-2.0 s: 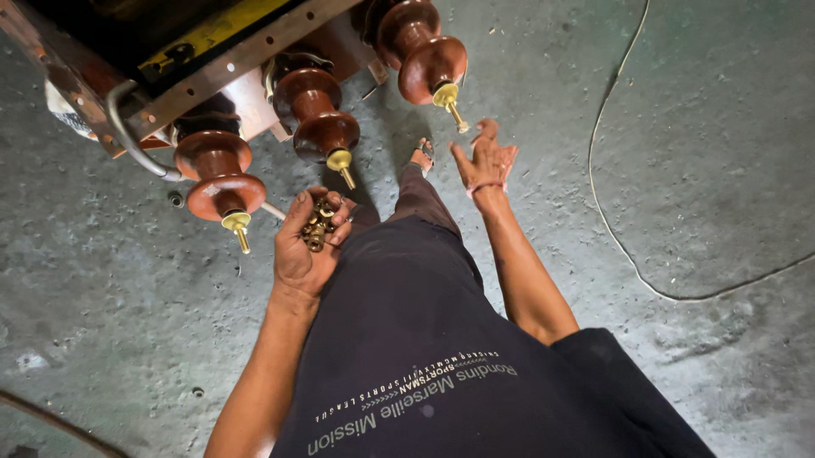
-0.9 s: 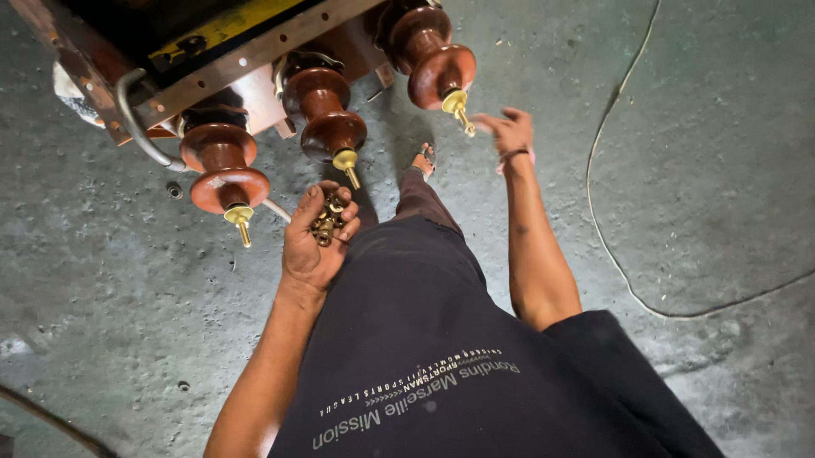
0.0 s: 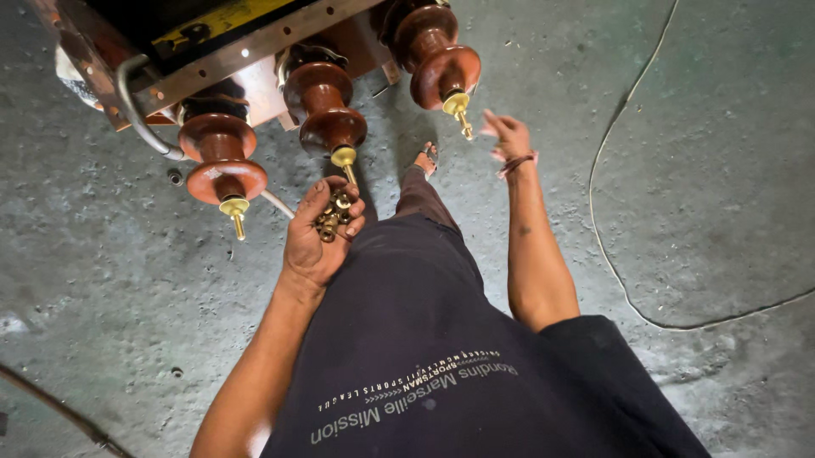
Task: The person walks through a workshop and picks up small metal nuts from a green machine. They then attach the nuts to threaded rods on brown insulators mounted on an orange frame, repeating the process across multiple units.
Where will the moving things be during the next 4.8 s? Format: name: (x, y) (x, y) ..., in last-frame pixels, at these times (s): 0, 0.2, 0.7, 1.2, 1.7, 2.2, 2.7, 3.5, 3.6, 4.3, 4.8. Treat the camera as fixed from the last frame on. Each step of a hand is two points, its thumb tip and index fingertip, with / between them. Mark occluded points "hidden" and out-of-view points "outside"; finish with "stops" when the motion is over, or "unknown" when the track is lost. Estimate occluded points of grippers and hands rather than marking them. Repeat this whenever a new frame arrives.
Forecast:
handful of brass nuts: (334, 216) (335, 216) (337, 214) (341, 211) (345, 215) (343, 217) (358, 207) (421, 222) (421, 226) (410, 242) (336, 262)
brass hex nut: hidden hidden hidden hidden hidden hidden hidden (448, 209) (454, 210) (428, 220) (428, 184)
left hand: (318, 184)/(339, 182) (320, 184)/(340, 183) (321, 183)/(343, 182) (324, 181)/(345, 180) (327, 182)/(350, 182) (321, 185)/(350, 183) (325, 176)/(366, 164) (401, 187)/(449, 177) (402, 190)/(449, 181) (408, 222)/(422, 220) (342, 230)/(361, 241)
right hand: (485, 114)/(488, 117) (481, 118)/(488, 118) (481, 116)/(494, 112) (487, 109)/(485, 114) (497, 106)/(498, 109) (502, 96)/(506, 94) (531, 76)/(536, 74) (454, 206)/(458, 193) (456, 209)/(459, 199) (427, 230)/(437, 212) (419, 190)/(434, 183)

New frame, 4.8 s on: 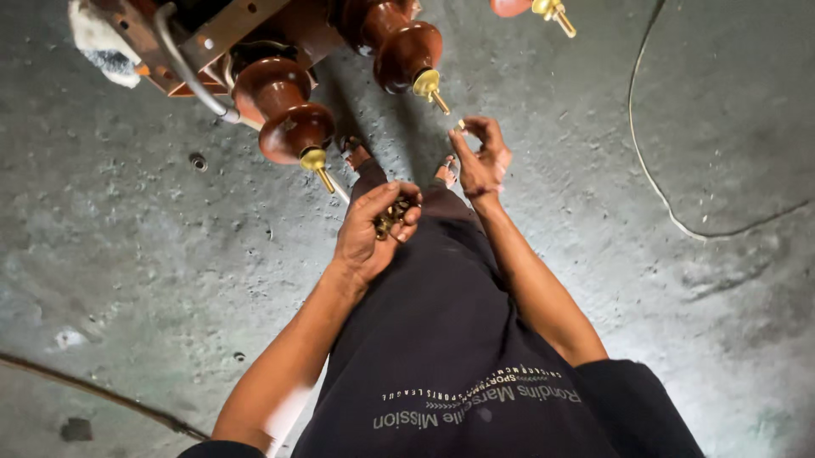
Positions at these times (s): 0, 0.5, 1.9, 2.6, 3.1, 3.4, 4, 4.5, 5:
handful of brass nuts: (391, 218) (368, 215) (339, 251) hidden hidden hidden (367, 205) hidden hidden
brass hex nut: (461, 125) (461, 122) hidden (374, 86) (381, 165) (386, 220) (389, 208) (446, 125) (429, 101)
left hand: (391, 184)/(412, 192) (365, 179)/(387, 187) (332, 217)/(348, 233) (274, 289)/(272, 288) (271, 282)/(266, 283) (348, 228)/(347, 227) (382, 201)/(381, 202) (318, 150)/(323, 153) (274, 157)/(282, 162)
right hand: (453, 133)/(467, 123) (452, 127)/(467, 120) (449, 201)/(448, 209) (373, 111)/(385, 112) (368, 119)/(376, 116) (382, 221)/(388, 213) (386, 222)/(393, 206) (435, 133)/(451, 123) (424, 108)/(436, 98)

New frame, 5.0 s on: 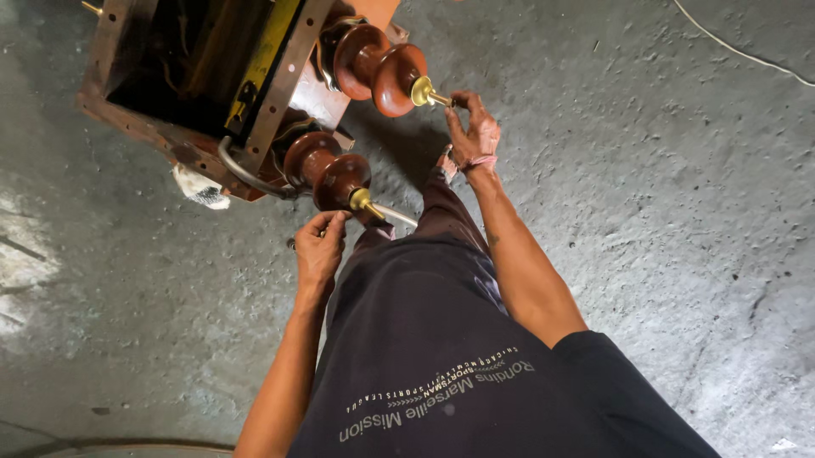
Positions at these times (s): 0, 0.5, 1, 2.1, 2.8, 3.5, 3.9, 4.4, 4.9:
handful of brass nuts: hidden hidden hidden hidden hidden (372, 230) (373, 226) (412, 178) (448, 179)
left hand: (342, 215)/(350, 216) (353, 210)/(359, 212) (348, 212)/(355, 215) (354, 212)/(362, 214) (357, 207)/(371, 210) (361, 203)/(382, 206) (352, 197)/(383, 195) (388, 148)/(431, 127) (429, 136)/(487, 136)
right hand: (449, 111)/(457, 97) (444, 101)/(455, 111) (454, 138)/(463, 109) (449, 83)/(479, 45) (453, 88)/(478, 56) (451, 88)/(471, 56) (459, 83)/(476, 53) (547, 59)/(558, 60) (471, 210)/(482, 201)

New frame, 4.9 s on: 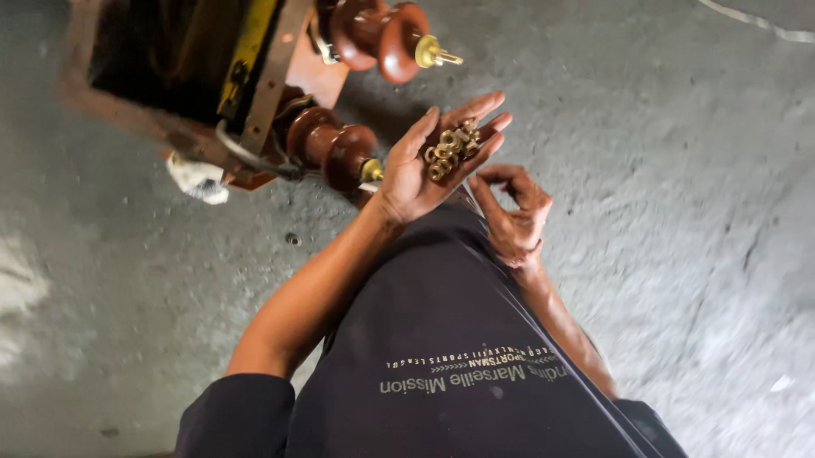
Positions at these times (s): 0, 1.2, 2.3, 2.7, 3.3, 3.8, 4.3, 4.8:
handful of brass nuts: (452, 149) (445, 179) (371, 217) (352, 227) (358, 224) (358, 223) (360, 220) (356, 213)
brass hex nut: hidden (440, 212) (433, 171) (423, 168) (426, 165) stops
left hand: (430, 106)/(488, 101) (427, 143)/(478, 144) (378, 202)/(391, 215) (350, 196)/(369, 207) (354, 194)/(374, 204) (354, 192)/(374, 203) (354, 190)/(374, 201) (347, 189)/(366, 199)
right hand: (475, 181)/(485, 170) (443, 219)/(455, 209) (427, 181)/(438, 168) (416, 174)/(426, 162) (419, 170)/(429, 160) (422, 162)/(432, 162) (435, 153)/(434, 167) (423, 187)/(433, 152)

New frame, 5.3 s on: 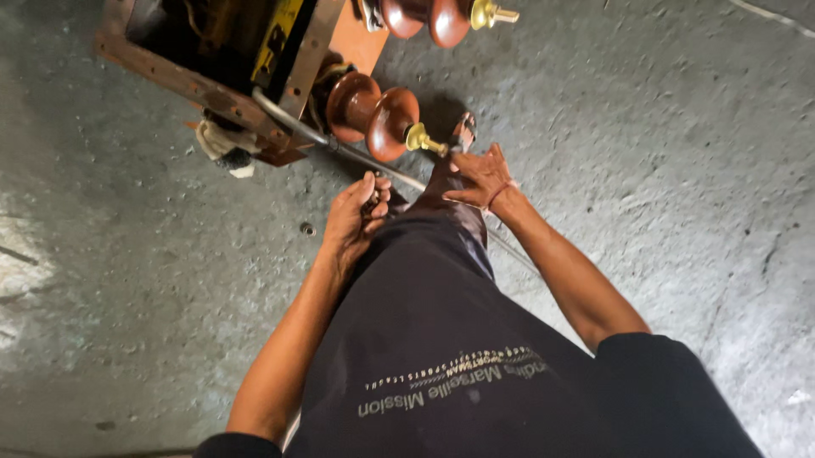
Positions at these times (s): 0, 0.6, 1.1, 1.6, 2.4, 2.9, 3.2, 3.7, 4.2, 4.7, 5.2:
handful of brass nuts: (373, 201) (371, 200) (373, 200) (381, 198) (400, 163) (410, 143) (412, 149) (407, 155) (404, 160) (398, 162) (388, 166)
brass hex nut: (443, 150) (442, 150) (437, 146) (436, 144) (453, 127) (453, 121) (452, 124) (445, 123) (443, 132) (439, 134) (441, 127)
left hand: (367, 176)/(386, 186) (366, 175)/(385, 185) (368, 175)/(387, 184) (376, 172)/(393, 182) (403, 124)/(418, 134) (410, 117)/(422, 127) (410, 125)/(422, 134) (403, 131)/(417, 141) (400, 135)/(414, 146) (394, 139)/(408, 149) (384, 142)/(399, 150)
right hand: (442, 193)/(453, 149) (434, 160)/(448, 148) (435, 143)/(449, 149) (440, 147)/(442, 135) (468, 103)/(475, 110) (472, 92)/(477, 104) (468, 94)/(471, 110) (457, 98)/(464, 114) (450, 117)/(465, 123) (434, 127)/(462, 127) (445, 106)/(467, 73)

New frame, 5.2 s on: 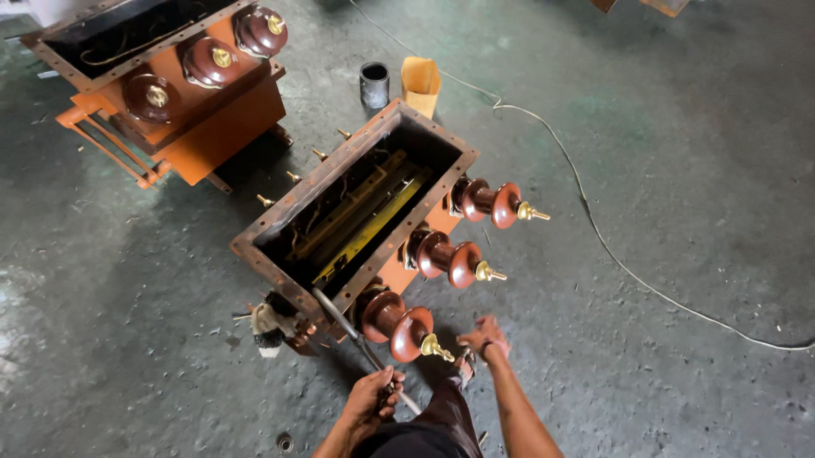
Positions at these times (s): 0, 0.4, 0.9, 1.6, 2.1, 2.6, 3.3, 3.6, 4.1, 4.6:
handful of brass nuts: (386, 392) (387, 394) (372, 410) (383, 426) (390, 416) (302, 404) outside outside (84, 391) (52, 343)
left hand: (387, 367)/(399, 378) (389, 367)/(401, 378) (376, 379)/(388, 396) (381, 397)/(396, 409) (357, 395)/(388, 381) (255, 438)/(254, 374) outside outside (30, 437)/(6, 383) outside
right hand: (447, 347)/(469, 323) (449, 344)/(467, 323) (443, 354)/(453, 353) (446, 369)/(471, 337) (487, 316)/(492, 310) (399, 240)/(401, 239) outside outside/(138, 455) (137, 398)/(117, 399) (62, 328)/(21, 317)

